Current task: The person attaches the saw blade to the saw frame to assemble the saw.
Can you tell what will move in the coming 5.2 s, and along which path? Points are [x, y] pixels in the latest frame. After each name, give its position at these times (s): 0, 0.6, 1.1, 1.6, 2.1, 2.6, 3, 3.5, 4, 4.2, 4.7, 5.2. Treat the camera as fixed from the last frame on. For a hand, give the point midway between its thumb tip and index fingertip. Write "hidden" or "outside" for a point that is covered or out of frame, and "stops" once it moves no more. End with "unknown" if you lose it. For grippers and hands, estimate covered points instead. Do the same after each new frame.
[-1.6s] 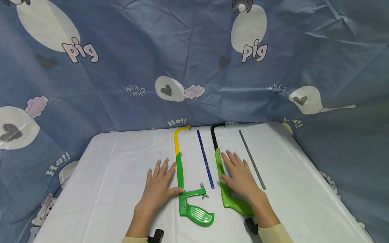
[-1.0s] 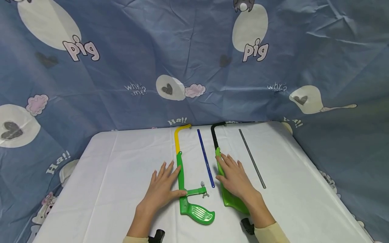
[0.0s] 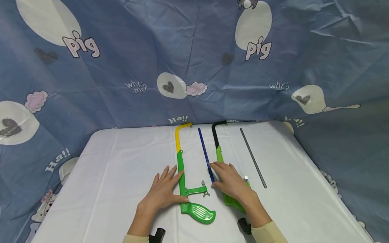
blue saw blade: [206, 157] [206, 157] [206, 157] [206, 157] [205, 157] [205, 156] [203, 156] [199, 154] stops
right hand: [207, 173] [205, 177] [204, 176] [206, 174] [207, 173] [207, 174] [205, 175] [198, 171] [195, 167] [195, 167] [195, 169] [197, 170]

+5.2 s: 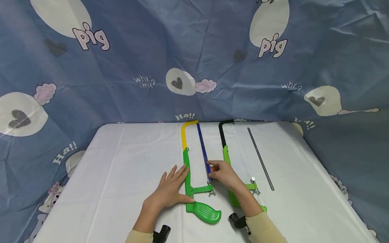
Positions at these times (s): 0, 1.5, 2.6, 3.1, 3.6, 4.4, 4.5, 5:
right hand: [203, 169] [203, 172] [205, 194] [207, 195] stops

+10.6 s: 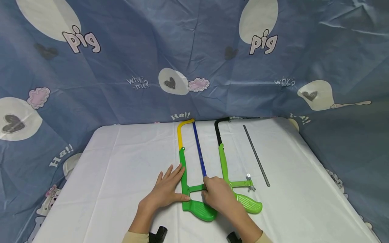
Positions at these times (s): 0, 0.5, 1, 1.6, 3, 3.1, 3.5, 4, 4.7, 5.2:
right hand: [200, 190] [201, 190] [203, 189] [206, 190] [201, 190] [201, 190] [203, 190] stops

